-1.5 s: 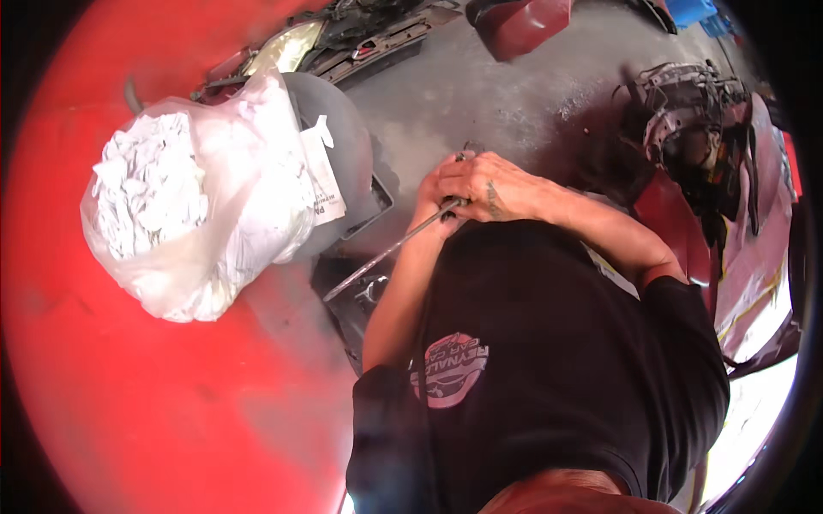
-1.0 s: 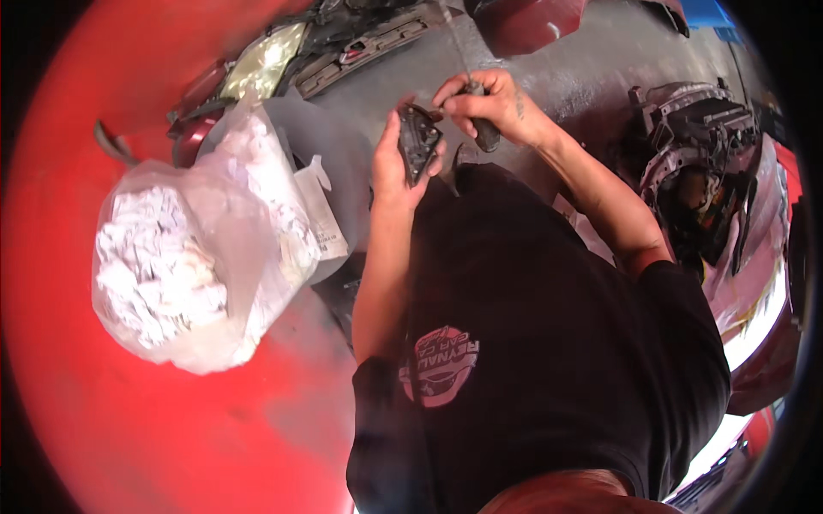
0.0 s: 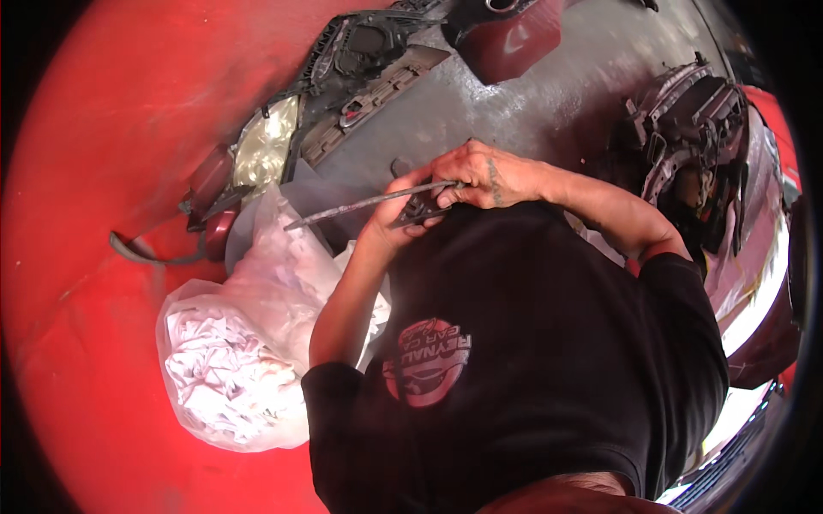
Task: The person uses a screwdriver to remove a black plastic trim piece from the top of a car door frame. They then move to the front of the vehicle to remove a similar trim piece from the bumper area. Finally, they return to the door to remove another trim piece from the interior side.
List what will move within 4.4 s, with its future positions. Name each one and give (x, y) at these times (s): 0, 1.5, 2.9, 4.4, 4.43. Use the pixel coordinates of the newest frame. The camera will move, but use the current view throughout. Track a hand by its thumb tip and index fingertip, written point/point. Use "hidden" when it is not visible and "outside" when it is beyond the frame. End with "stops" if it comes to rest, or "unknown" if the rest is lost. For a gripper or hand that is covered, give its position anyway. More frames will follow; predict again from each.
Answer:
long screwdriver with dark handle: (401, 193) (473, 63) (459, 90) (459, 74) (460, 75)
small black plastic trim bracket: (422, 206) (472, 151) (476, 157) (457, 138) (457, 138)
left hand: (423, 166)/(449, 174) (450, 115)/(459, 95) (467, 124)/(502, 141) (468, 132)/(463, 116) (468, 133)/(463, 117)
right hand: (443, 206)/(443, 192) (492, 126)/(485, 111) (490, 129)/(488, 140) (476, 118)/(470, 127) (476, 118)/(470, 128)

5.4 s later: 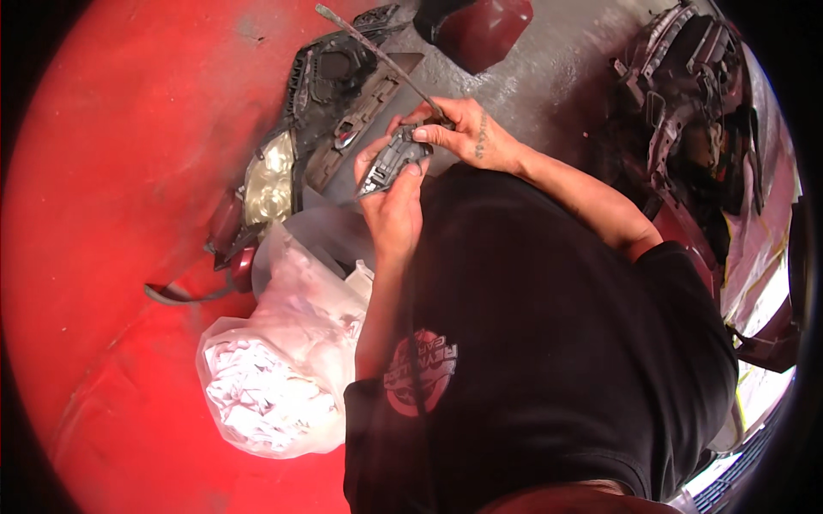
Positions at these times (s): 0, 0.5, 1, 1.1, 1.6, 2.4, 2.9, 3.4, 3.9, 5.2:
long screwdriver with dark handle: (405, 77) (451, 113) (465, 114) (453, 113) (406, 102) (397, 98) (426, 113) (456, 151) (470, 144) (512, 241)
small black plastic trim bracket: (395, 158) (395, 158) (406, 179) (397, 158) (380, 123) (373, 127) (382, 123) (350, 135) hidden hidden
left hand: (413, 169)/(387, 137) (387, 162)/(385, 145) (408, 168)/(406, 164) (394, 145)/(392, 144) (369, 116)/(371, 114) (361, 119)/(368, 116) (365, 115)/(373, 116) (342, 130)/(345, 137) (426, 208)/(418, 204) (463, 107)/(460, 108)
right hand: (416, 135)/(407, 128) (441, 124)/(430, 122) (456, 124)/(450, 125) (441, 121)/(436, 120) (397, 108)/(391, 106) (387, 105)/(386, 102) (416, 114)/(414, 109) (450, 155)/(449, 165) (470, 147)/(470, 158) (496, 253)/(503, 245)

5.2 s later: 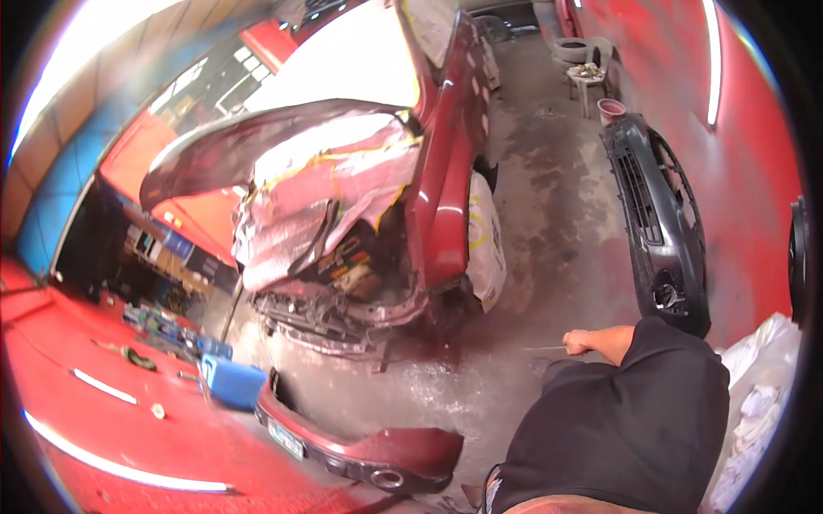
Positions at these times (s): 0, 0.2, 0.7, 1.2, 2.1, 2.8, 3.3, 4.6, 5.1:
long screwdriver with dark handle: (556, 347) (570, 335) (559, 310) (568, 309) (495, 333) (384, 367) (331, 378) hidden hidden
left hand: (484, 451)/(486, 450) (481, 430)/(483, 430) (483, 398)/(485, 400) (485, 369)/(487, 369) (258, 476)/(267, 483) (346, 434)/(348, 435) (377, 447)/(381, 446) unknown
right hand: (572, 352)/(564, 348) (584, 343)/(578, 341) (575, 317)/(570, 315) (578, 318)/(579, 319) (498, 338)/(493, 337) (387, 372)/(388, 372) (335, 377)/(337, 378) unknown

